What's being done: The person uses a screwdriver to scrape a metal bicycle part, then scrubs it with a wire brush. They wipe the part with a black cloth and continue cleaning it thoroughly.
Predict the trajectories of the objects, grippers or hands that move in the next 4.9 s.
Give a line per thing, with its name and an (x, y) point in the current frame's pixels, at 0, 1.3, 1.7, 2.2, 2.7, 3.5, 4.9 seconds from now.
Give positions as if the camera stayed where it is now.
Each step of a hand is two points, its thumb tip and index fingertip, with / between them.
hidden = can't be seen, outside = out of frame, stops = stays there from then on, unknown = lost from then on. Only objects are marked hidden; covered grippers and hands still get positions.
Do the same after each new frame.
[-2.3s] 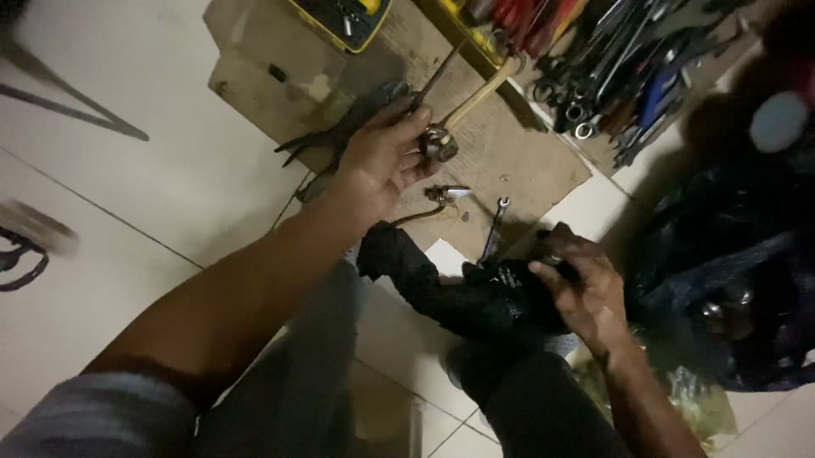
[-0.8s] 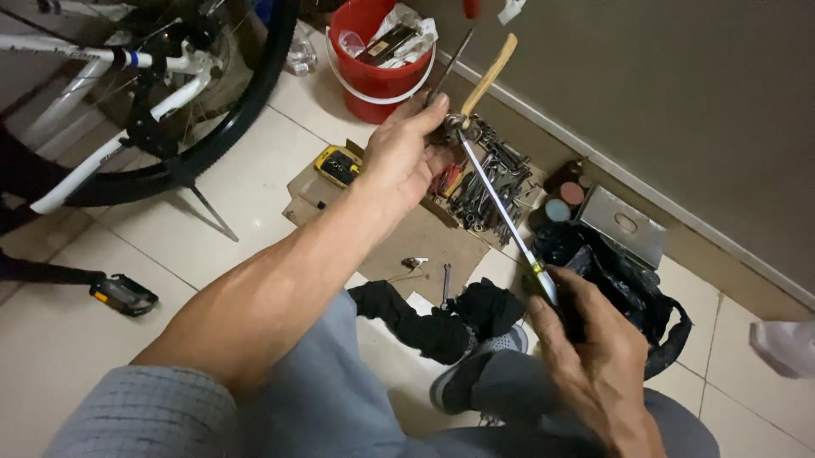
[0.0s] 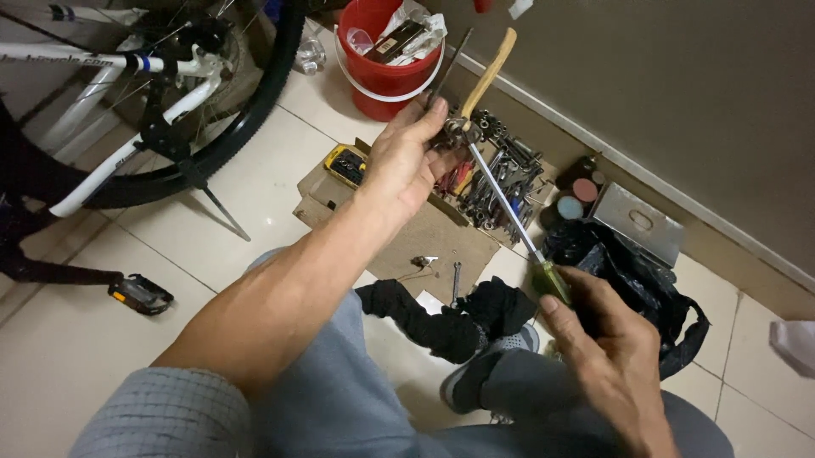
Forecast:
brake lever with tan handle and open clamp: (474, 102) (487, 99) stops
long screwdriver with green handle: (530, 246) (533, 263) (542, 265) (537, 264) (536, 262) (528, 269) (532, 273)
dark L-shaped hex key: (450, 66) (470, 55) (476, 51) (469, 48) (464, 49) (463, 54) (471, 61)
left hand: (442, 107)/(437, 97) (456, 113)/(444, 86) (455, 110)/(449, 85) (450, 109)/(444, 77) (450, 109)/(445, 79) (451, 113)/(446, 79) (452, 109)/(460, 87)
right hand: (549, 309)/(554, 270) (544, 323)/(555, 299) (577, 318)/(561, 307) (578, 302)/(543, 292) (578, 299)/(547, 297) (564, 307)/(538, 296) (551, 320)/(540, 302)

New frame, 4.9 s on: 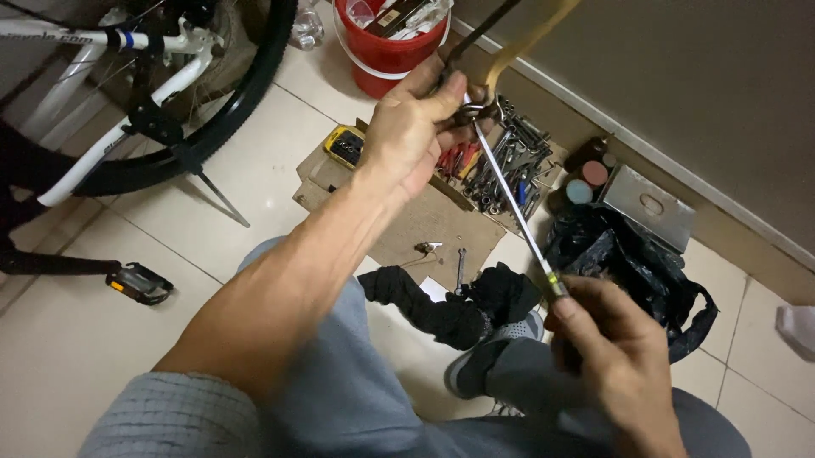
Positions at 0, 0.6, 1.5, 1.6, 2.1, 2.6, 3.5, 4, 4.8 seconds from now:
brake lever with tan handle and open clamp: (498, 67) (496, 68) (467, 96) (464, 124) (494, 254) (493, 241) (473, 200) (459, 217) (466, 236)
long screwdriver with green handle: (541, 261) (530, 253) (605, 243) (625, 240) (591, 226) (521, 202) (523, 203) (489, 228) (488, 211)
dark L-shaped hex key: (481, 31) (483, 34) hidden hidden hidden hidden (497, 228) (474, 247) (480, 229)
left hand: (460, 84)/(468, 60) (462, 85)/(464, 70) (446, 106)/(449, 101) (444, 119)/(448, 119) (478, 238)/(475, 229) (500, 220)/(491, 217) (469, 196)/(463, 191) (454, 208)/(456, 202) (466, 229)/(466, 224)
right hand: (560, 310)/(549, 291) (547, 305)/(548, 285) (642, 285)/(630, 270) (641, 279)/(636, 264) (557, 238)/(563, 241) (495, 229)/(500, 219) (496, 221)/(499, 222) (470, 241)/(476, 241) (466, 234)/(468, 231)

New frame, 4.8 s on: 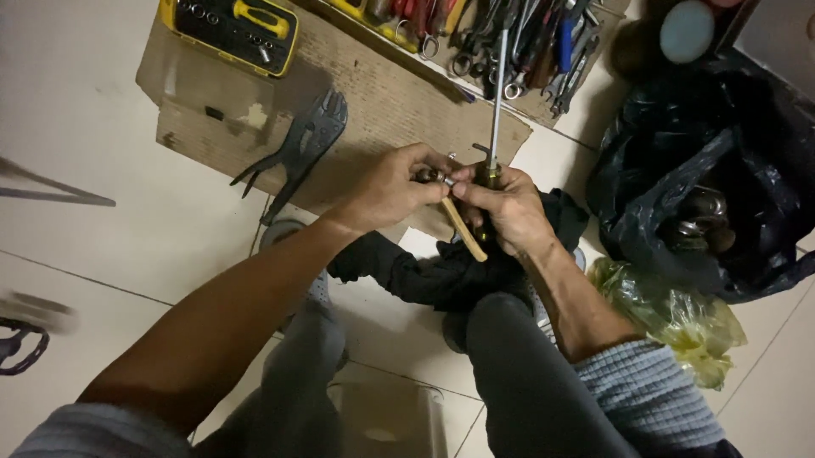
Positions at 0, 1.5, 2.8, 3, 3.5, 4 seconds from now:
brake lever with tan handle and open clamp: (451, 210) hidden (374, 151) stops
long screwdriver with green handle: (494, 146) (506, 163) (462, 176) stops
dark L-shaped hex key: (481, 150) (484, 167) stops
long black cloth: (405, 275) (405, 275) (428, 289) (438, 288) (435, 290) (451, 298)
left hand: (451, 188)/(452, 166) (403, 153)/(412, 149) (422, 301)/(422, 271) (425, 294)/(413, 270) (401, 232)/(381, 194) (402, 212)/(395, 197)
right hand: (454, 188)/(457, 178) (477, 181)/(484, 185) (435, 288)/(435, 284) (454, 283)/(458, 280) (454, 291)/(457, 287) (490, 337)/(481, 309)

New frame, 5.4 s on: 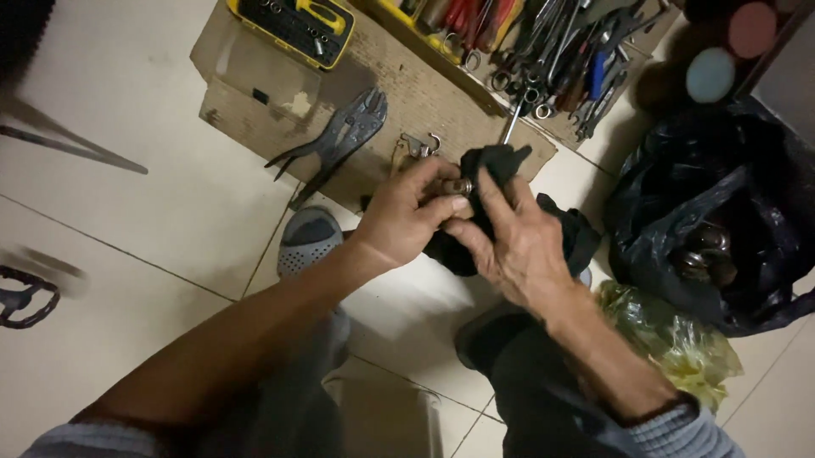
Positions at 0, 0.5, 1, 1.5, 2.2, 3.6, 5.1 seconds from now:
brake lever with tan handle and ring clamp: (452, 193) (467, 202) outside hidden outside hidden hidden
long black cloth: (481, 204) (510, 244) outside (435, 329) (382, 300) (389, 348) hidden
left hand: (465, 196)/(462, 173) (471, 199)/(473, 158) outside unknown
right hand: (454, 227)/(478, 170) (540, 239)/(525, 218) outside (462, 384)/(450, 360) (353, 378)/(348, 369) (453, 349)/(462, 329) unknown

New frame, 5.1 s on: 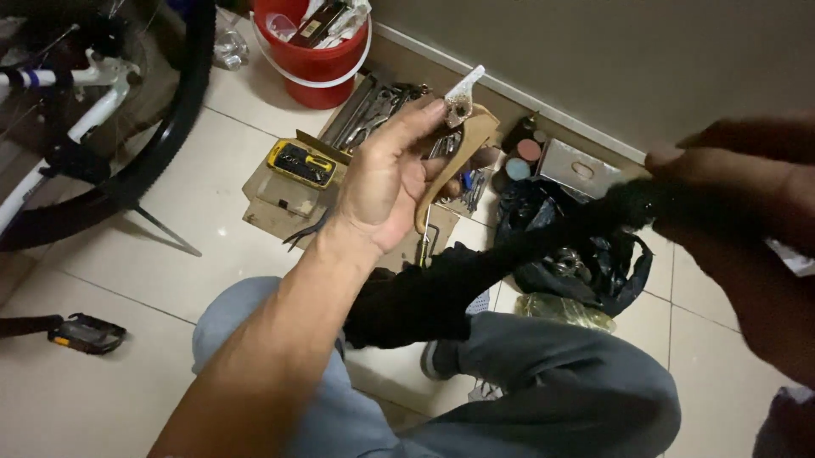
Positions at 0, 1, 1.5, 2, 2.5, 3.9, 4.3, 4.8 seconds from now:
brake lever with tan handle and ring clamp: (467, 134) (454, 196) (484, 166) (499, 156) (508, 169) (509, 170) (510, 173) (478, 155)
long black cloth: (427, 295) (398, 316) stops
dark steel wool scrubber: (649, 204) (522, 215) (530, 191) (520, 221) (545, 210) (565, 205) (558, 205) (621, 189)
left hand: (437, 112)/(460, 110) (438, 171)/(464, 171) (472, 171)/(491, 151) (484, 165)/(499, 132) (499, 192)/(509, 151) (504, 201)/(509, 154) (509, 207)/(515, 157) (452, 157)/(466, 125)
right hand: (668, 215)/(669, 153) (534, 235)/(540, 200) (518, 196)/(538, 149) (518, 217)/(507, 205) (546, 197)/(542, 187) (552, 182)/(552, 175) (531, 197)/(534, 172) (611, 171)/(626, 151)

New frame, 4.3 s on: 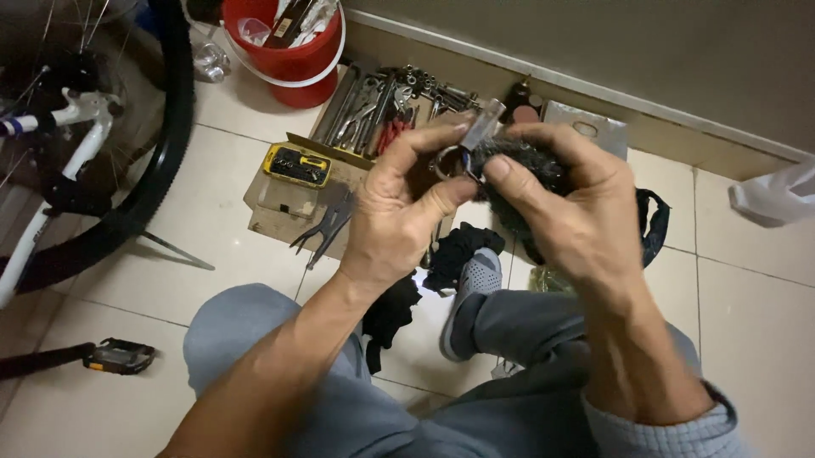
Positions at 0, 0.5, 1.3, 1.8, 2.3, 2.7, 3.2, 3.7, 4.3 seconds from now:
brake lever with tan handle and ring clamp: (466, 150) (440, 134) (445, 134) (443, 141) (449, 153) (444, 150) (450, 159) (445, 164) (438, 147)
dark steel wool scrubber: (522, 176) (585, 150) (487, 166) (541, 143) (506, 138) (496, 156) (493, 153) (486, 158) (499, 146)
left hand: (470, 186)/(468, 132) (411, 141)/(425, 104) (429, 156)/(436, 113) (417, 149)/(428, 121) (429, 158)/(442, 133) (421, 157)/(435, 130) (444, 167)/(455, 132) (446, 171)/(449, 133) (420, 150)/(434, 125)
right hand: (491, 171)/(494, 144) (571, 132)/(585, 108) (462, 149)/(467, 131) (522, 133)/(525, 117) (484, 117)/(483, 115) (475, 152)/(479, 133) (479, 145)/(477, 144) (467, 150)/(465, 144) (476, 140)/(485, 127)

